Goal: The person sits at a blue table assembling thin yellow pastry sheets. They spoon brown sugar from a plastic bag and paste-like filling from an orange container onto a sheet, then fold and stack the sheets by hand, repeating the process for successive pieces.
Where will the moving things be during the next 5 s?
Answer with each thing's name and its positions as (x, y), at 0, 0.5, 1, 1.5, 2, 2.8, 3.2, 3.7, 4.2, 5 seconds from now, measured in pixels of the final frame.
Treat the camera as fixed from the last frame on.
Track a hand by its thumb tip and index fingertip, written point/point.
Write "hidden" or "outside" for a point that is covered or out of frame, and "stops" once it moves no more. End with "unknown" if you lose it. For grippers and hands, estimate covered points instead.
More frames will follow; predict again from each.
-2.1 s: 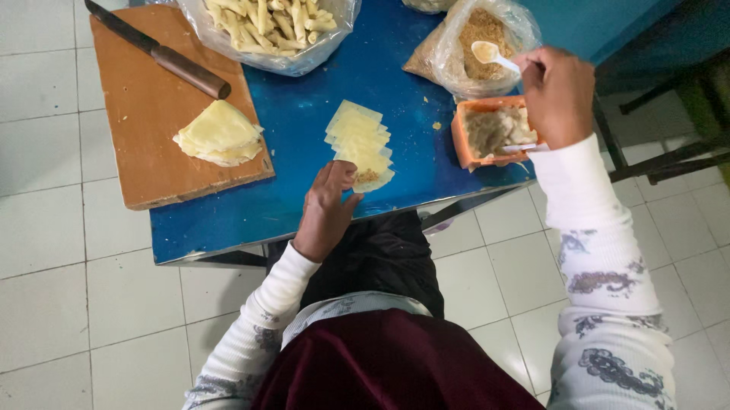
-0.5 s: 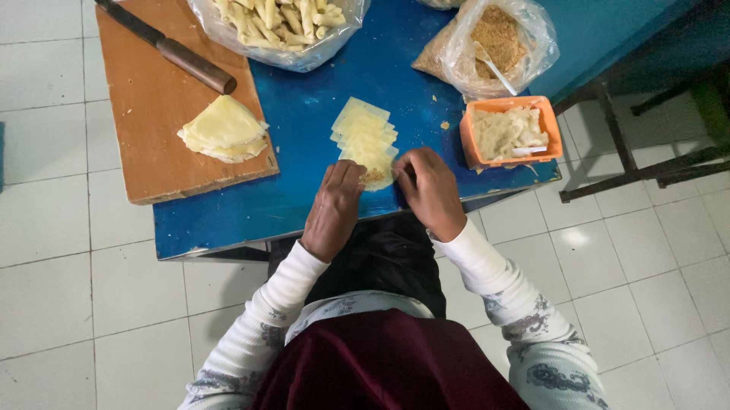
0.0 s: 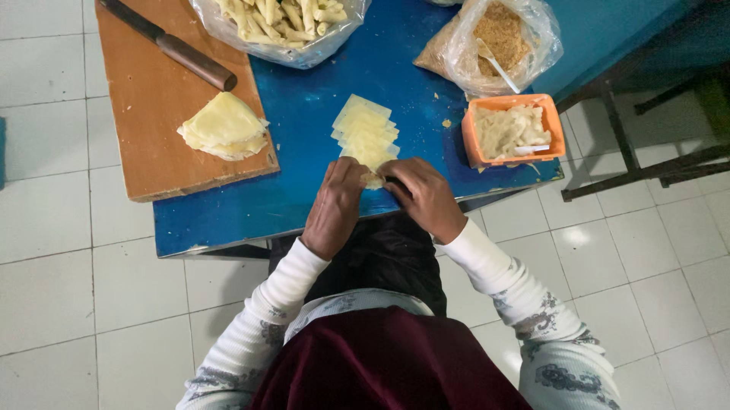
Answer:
thin yellow pastry sheet: (372, 177) (371, 167) (369, 172) (370, 170) (372, 165) (365, 140) (397, 131) hidden hidden hidden
left hand: (362, 184)/(367, 173) (362, 171)/(363, 171) (364, 177)/(363, 172) (363, 169)/(362, 166) (363, 168)/(362, 160) (370, 196)/(372, 169) (380, 202)/(381, 171) (377, 183)/(371, 172) (359, 174)/(343, 163) (355, 175)/(338, 170)
right hand: (386, 185)/(385, 173) (379, 164)/(382, 158) (376, 176)/(376, 164) (375, 168)/(376, 160) (383, 171)/(378, 157) (371, 151)/(358, 124) (402, 130)/(395, 105) outside (510, 80)/(519, 79) (529, 62)/(529, 62)

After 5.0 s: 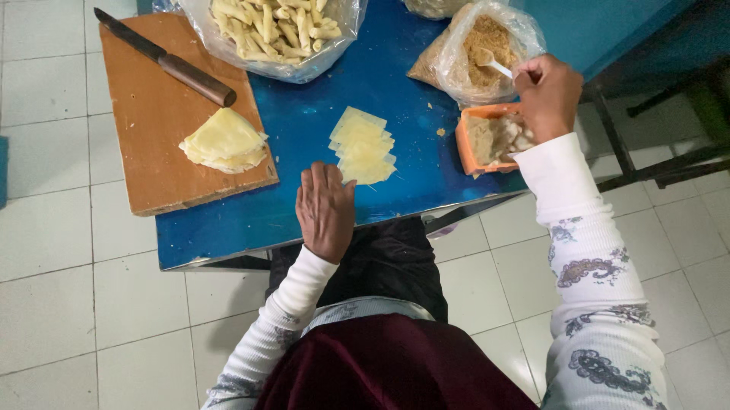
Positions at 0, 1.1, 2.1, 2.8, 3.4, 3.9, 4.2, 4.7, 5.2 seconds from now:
white plastic spoon: (497, 66) (389, 166) (499, 60) (487, 73) stops
left hand: (353, 185)/(337, 180) (349, 177)/(345, 179) (349, 171)/(349, 160) (352, 174)/(346, 159) (354, 175)/(348, 158) (359, 177)/(354, 156) (367, 191)/(360, 164) (362, 172)/(361, 171) (365, 171)/(361, 170)
right hand: (519, 71)/(520, 71) (418, 161)/(420, 159) (524, 60)/(522, 63) (393, 170)/(399, 160) (391, 169)/(401, 167) (393, 176)/(382, 162) (391, 183)/(378, 166) (380, 165)/(380, 161) (371, 174)/(375, 165)

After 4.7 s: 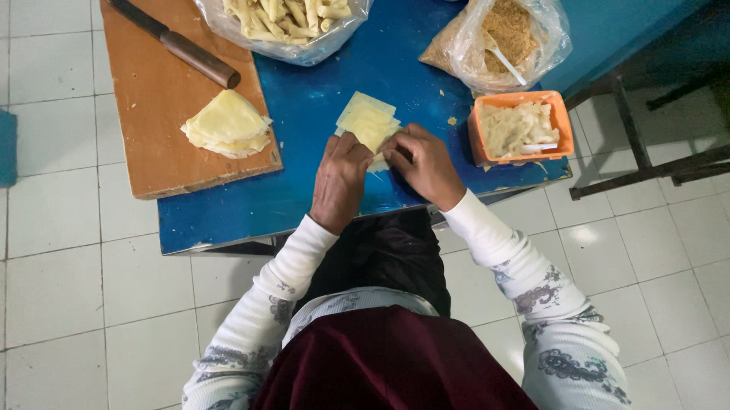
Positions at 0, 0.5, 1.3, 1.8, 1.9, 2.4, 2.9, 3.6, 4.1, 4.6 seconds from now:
white plastic spoon: (504, 60) (504, 60) (504, 60) (504, 60) (504, 60) (504, 60) (500, 58) (496, 55) (508, 59) (494, 48)
thin yellow pastry sheet: (378, 159) (372, 160) (373, 156) (378, 143) (376, 138) (376, 131) hidden hidden hidden hidden
left hand: (369, 161)/(368, 159) (372, 159)/(368, 158) (363, 150)/(364, 148) (366, 184)/(369, 160) (370, 186)/(370, 161) (383, 194)/(380, 162) (387, 197)/(383, 164) (376, 217)/(378, 176) (362, 216)/(347, 171) (359, 166)/(341, 156)
right hand: (387, 154)/(388, 150) (379, 162)/(383, 153) (378, 159)/(378, 150) (391, 152)/(374, 125) (394, 142)/(372, 114) (385, 134)/(373, 104) outside (513, 70)/(517, 69) (533, 66)/(530, 64) (513, 51)/(511, 51)

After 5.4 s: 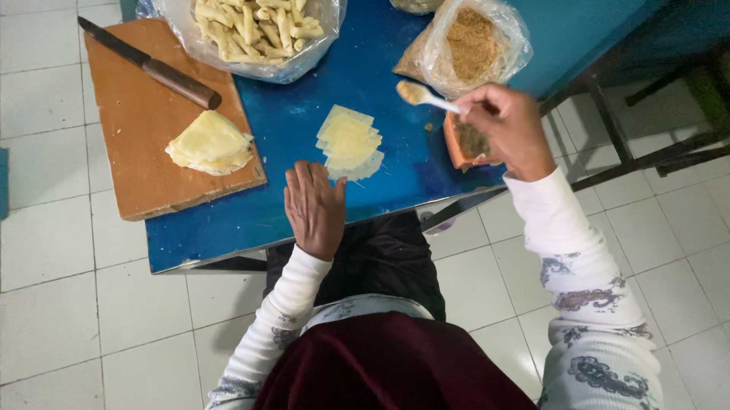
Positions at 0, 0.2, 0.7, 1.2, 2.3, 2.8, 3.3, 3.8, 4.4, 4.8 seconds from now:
white plastic spoon: (431, 99) (381, 147) (374, 155) (388, 146) (471, 70) stops
left hand: (344, 181)/(323, 174) (342, 179)/(324, 174) (334, 174)/(330, 171) (335, 176)/(336, 167) (338, 174)/(336, 173) (337, 172)/(334, 171) (357, 177)/(342, 162) (346, 157)/(347, 160) (349, 166)/(351, 160) (346, 159)/(349, 158)
right hand: (463, 110)/(460, 106) (414, 146)/(413, 142) (401, 148)/(402, 146) (420, 136)/(422, 135) (384, 157)/(388, 152) (375, 162)/(369, 150) (370, 166)/(370, 161) (363, 151)/(365, 147) (369, 163)/(362, 155) (359, 163)/(363, 155)

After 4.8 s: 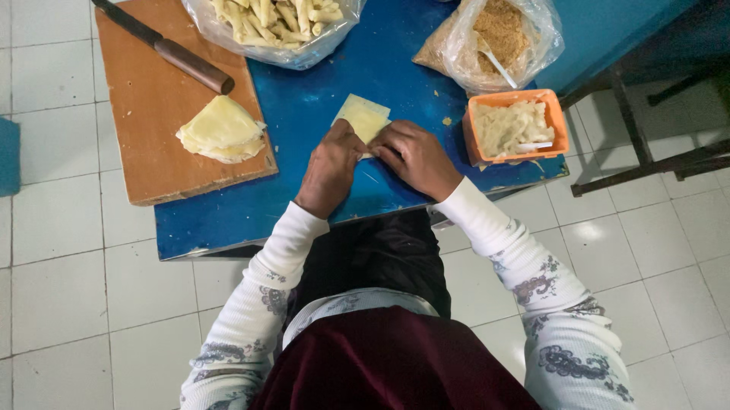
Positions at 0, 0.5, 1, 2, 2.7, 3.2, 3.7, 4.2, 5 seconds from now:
thin yellow pastry sheet: (366, 154) (365, 154) (365, 154) (362, 149) (368, 130) (362, 126) hidden hidden hidden
left hand: (359, 150)/(361, 150) (359, 146)/(360, 146) (357, 142)/(359, 146) (346, 146)/(351, 134) (354, 187)/(364, 158) (374, 186)/(369, 157) (377, 186)/(377, 158) (371, 185)/(372, 159) (368, 186)/(372, 159)
right hand: (372, 155)/(376, 147) (370, 151)/(375, 144) (371, 154)/(375, 146) (372, 151)/(371, 144) (383, 130)/(359, 105) (367, 130)/(352, 103) outside (503, 73)/(512, 72) (528, 69)/(524, 68)

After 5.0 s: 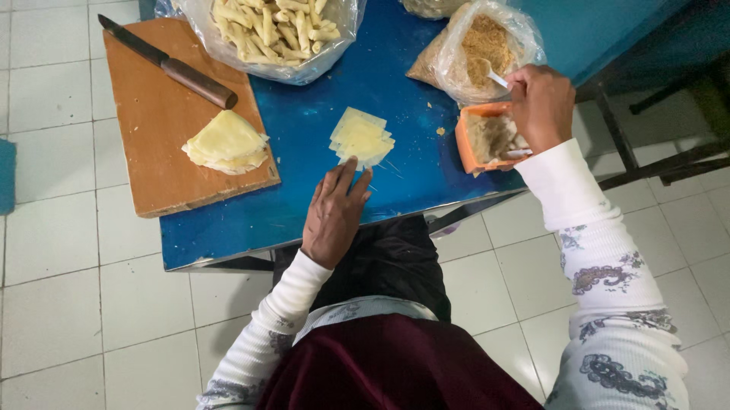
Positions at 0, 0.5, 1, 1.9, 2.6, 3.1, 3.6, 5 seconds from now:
white plastic spoon: (494, 76) (502, 72) (497, 68) (383, 144) (389, 132) (477, 61) (488, 71) (488, 71)
left hand: (366, 195)/(369, 169) (365, 194)/(367, 171) (364, 192)/(367, 174) (346, 160)/(339, 157) (348, 153)/(344, 150) (359, 154)/(349, 143) (369, 170)/(359, 146) (371, 174)/(362, 148)
right hand: (514, 81)/(511, 81) (528, 84)/(524, 78) (517, 76)/(514, 70) (408, 137)/(408, 136) (424, 124)/(423, 125) (471, 95)/(463, 86) (390, 149)/(394, 144) (387, 141)/(392, 136)

